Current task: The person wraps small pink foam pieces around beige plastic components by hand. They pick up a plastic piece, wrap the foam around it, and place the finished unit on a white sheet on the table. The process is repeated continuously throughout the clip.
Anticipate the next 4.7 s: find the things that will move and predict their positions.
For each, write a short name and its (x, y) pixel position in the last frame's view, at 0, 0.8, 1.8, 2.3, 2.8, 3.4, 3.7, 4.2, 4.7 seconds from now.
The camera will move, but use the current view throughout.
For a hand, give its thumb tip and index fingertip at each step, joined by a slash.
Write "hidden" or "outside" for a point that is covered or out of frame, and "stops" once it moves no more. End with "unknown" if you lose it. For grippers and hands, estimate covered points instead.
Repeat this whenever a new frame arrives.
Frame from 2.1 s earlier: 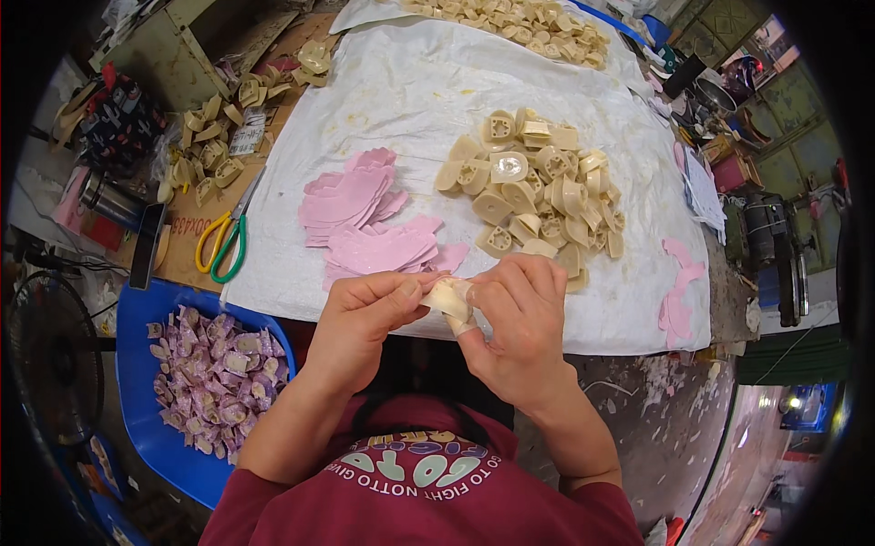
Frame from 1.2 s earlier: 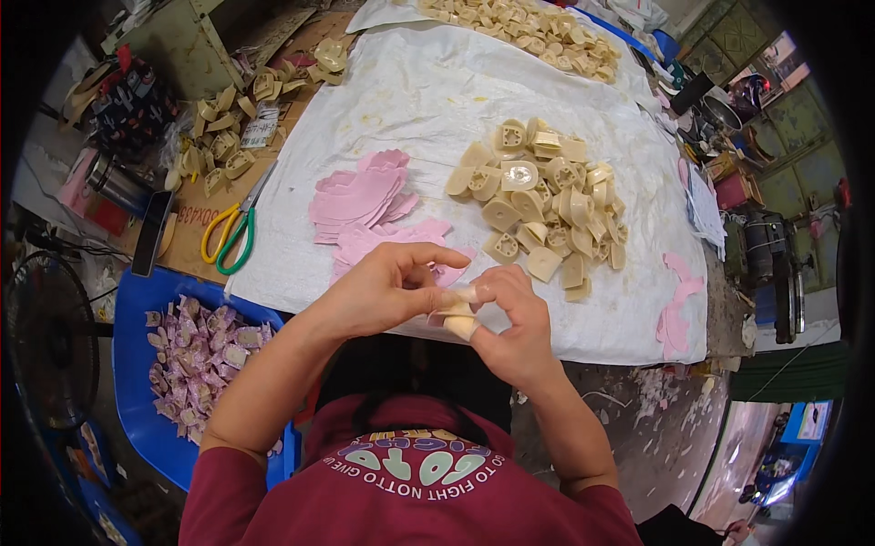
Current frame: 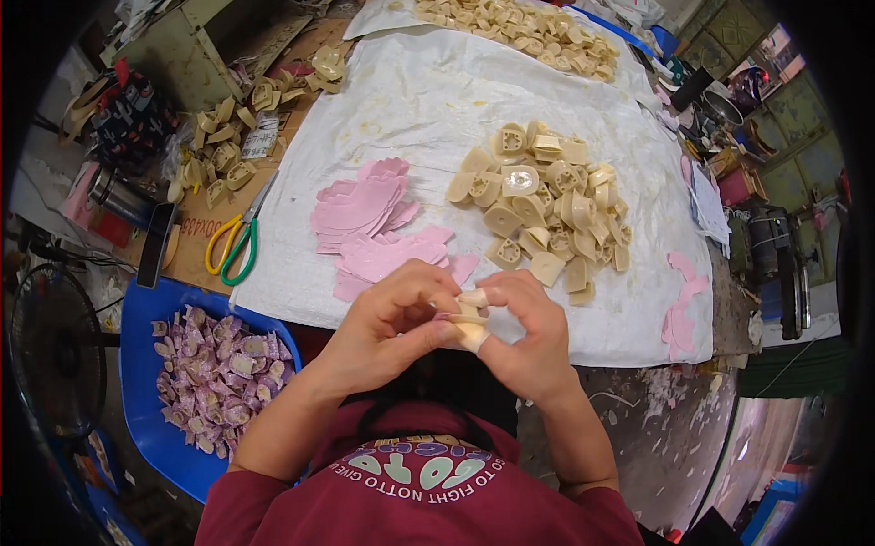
pink glittery foam piece: (444, 318) (461, 319) (480, 311) (491, 336) (454, 314) (485, 327) (489, 324) (474, 326) (443, 303)
left hand: (452, 328)/(456, 315) (458, 340)/(479, 331) (458, 315)/(463, 310) (461, 329)/(470, 329) (448, 336)/(465, 334) (454, 322)/(466, 318) (457, 320)/(470, 319) (463, 316)/(459, 298) (466, 310)/(462, 299)
right hand: (467, 330)/(474, 291) (509, 327)/(497, 300) (518, 326)/(489, 311) (509, 320)/(493, 295) (491, 329)/(473, 314) (504, 336)/(489, 319) (520, 331)/(504, 317) (504, 331)/(492, 308) (487, 314)/(490, 301)

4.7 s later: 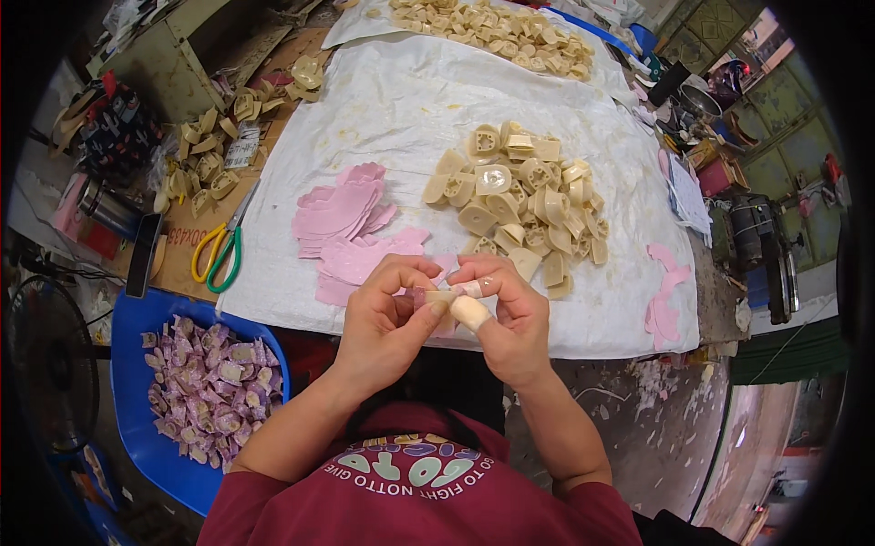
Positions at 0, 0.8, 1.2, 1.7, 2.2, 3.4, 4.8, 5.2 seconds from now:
beige plastic component: (439, 306) (420, 286) (424, 304) (427, 290) (435, 300) (430, 323) (445, 289) (424, 305)
pink glittery foam piece: (418, 299) (407, 302) (416, 285) (416, 292) (415, 299) (419, 334) (442, 272) hidden
left hand: (441, 305)/(437, 294) (391, 266)/(426, 247) (398, 264)/(413, 230) (420, 260)/(423, 222) (422, 274)/(433, 229) (411, 332)/(437, 271) (437, 288)/(433, 256) (446, 277)/(468, 257)
right hand: (462, 308)/(464, 295) (437, 331)/(446, 309) (442, 307)/(427, 262) (431, 281)/(425, 247) (429, 319)/(432, 266) (451, 309)/(437, 295) (474, 276)/(469, 253) (465, 304)/(443, 319)

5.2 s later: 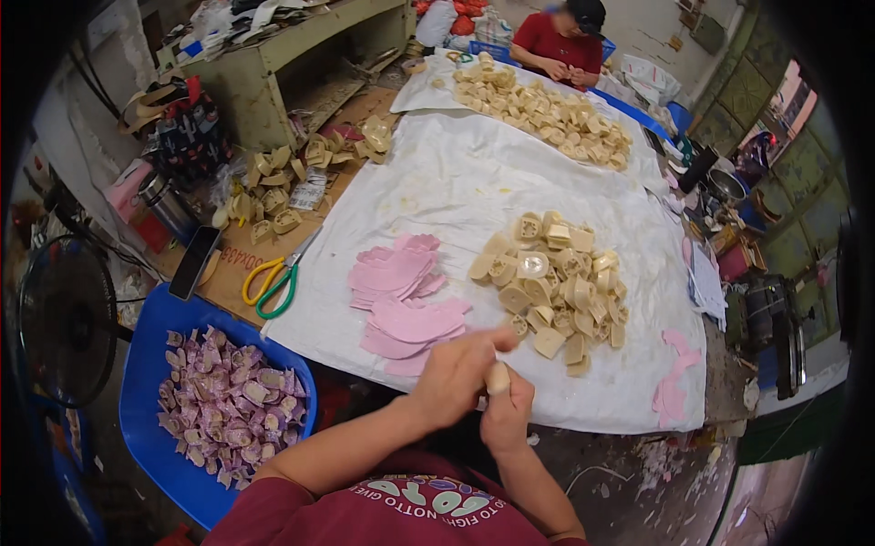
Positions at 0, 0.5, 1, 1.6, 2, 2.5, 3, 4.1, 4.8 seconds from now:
beige plastic component: (458, 366) (433, 380) hidden hidden hidden hidden hidden hidden hidden
beige plastic component: (514, 298) (514, 298) (514, 298) (514, 298) (514, 298) (530, 291) (526, 327) (548, 344) (473, 375)
pink glittery foam piece: (417, 319) (417, 319) (413, 313) (482, 310) (439, 348) (432, 320) (523, 281) (468, 321) (452, 339)
left hand: (483, 344)/(502, 330) (428, 340)/(449, 343) (199, 363)/(183, 352) (409, 366)/(413, 351) (424, 330)/(441, 324) (400, 303)/(426, 295) (512, 276)/(522, 267) (448, 303)/(465, 300) (445, 337)/(477, 324)
right hand: (494, 370)/(473, 380) (441, 357)/(423, 372) (426, 344)/(433, 335) (495, 302)/(491, 308) (474, 363)/(477, 348) (504, 320)/(500, 308) (525, 346)/(541, 334) (552, 355)/(560, 335) (481, 387)/(495, 367)

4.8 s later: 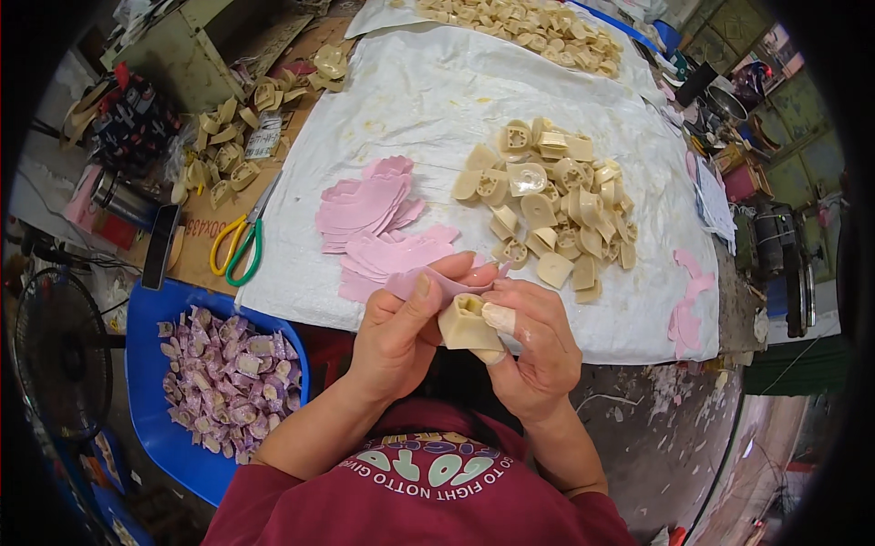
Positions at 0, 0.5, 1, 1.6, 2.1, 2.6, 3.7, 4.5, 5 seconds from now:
beige plastic component: (468, 322) (473, 311) (474, 304) (472, 320) (474, 315) (463, 309) (465, 303) (459, 313) (457, 305)
pink glittery foam piece: (435, 281) (445, 285) (459, 287) (454, 312) (453, 327) (448, 304) (446, 307) (462, 307) (456, 291)
left hand: (427, 279)/(467, 256) (442, 290)/(470, 265) (443, 299)/(461, 288) (456, 323)/(482, 269) (444, 309)/(463, 293) (448, 304)/(448, 299) (446, 321)/(453, 313) (461, 302)/(451, 289) (459, 303)/(447, 293)
right hand: (479, 333)/(494, 311) (485, 321)/(502, 305) (489, 324)/(496, 306) (499, 327)/(492, 313) (475, 321)/(480, 305) (466, 323)/(469, 304) (486, 320)/(475, 289) (478, 322)/(472, 292) (475, 305)/(472, 293)

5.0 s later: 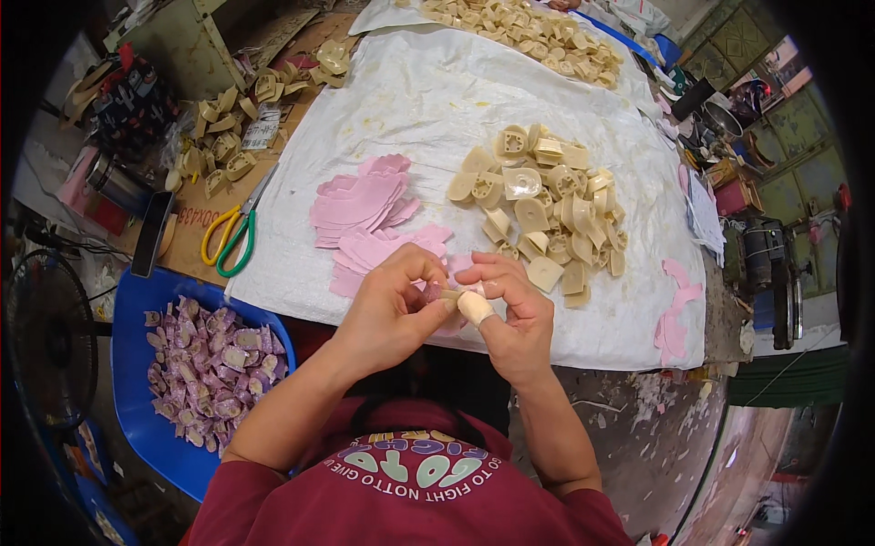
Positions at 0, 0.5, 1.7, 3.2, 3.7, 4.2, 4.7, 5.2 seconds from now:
beige plastic component: (450, 303) (433, 288) (452, 295) (464, 307) (465, 294) (459, 294) (468, 299) (458, 326)
pink glittery foam piece: (448, 289) (428, 280) (435, 283) (465, 291) (462, 277) (456, 275) (461, 282) (455, 322)
left hand: (451, 301)/(440, 290) (416, 271)/(433, 232) (426, 285)/(438, 226) (454, 327)/(457, 282) (474, 311)/(449, 278) (463, 310)/(444, 282) (452, 302)/(462, 261) (450, 303)/(479, 291)
right hand: (467, 304)/(465, 291) (459, 313)/(475, 265) (451, 314)/(453, 262) (492, 293)/(476, 279) (494, 277)/(479, 259) (478, 295)/(465, 265) (478, 295)/(454, 310) (468, 324)/(474, 335)

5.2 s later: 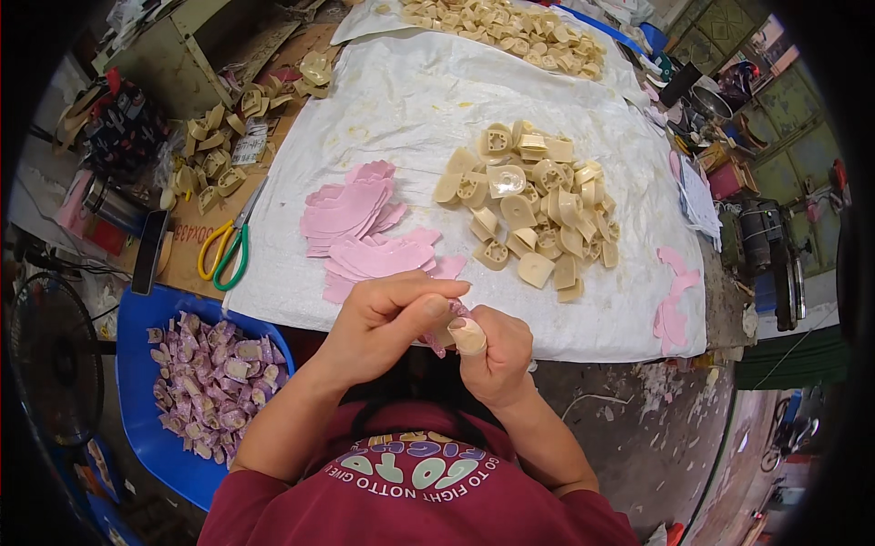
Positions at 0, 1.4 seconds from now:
pink glittery foam piece: (443, 324) (433, 305)
left hand: (436, 305)/(465, 292) (429, 318)/(430, 300)
right hand: (455, 325)/(465, 335) (460, 312)/(457, 307)

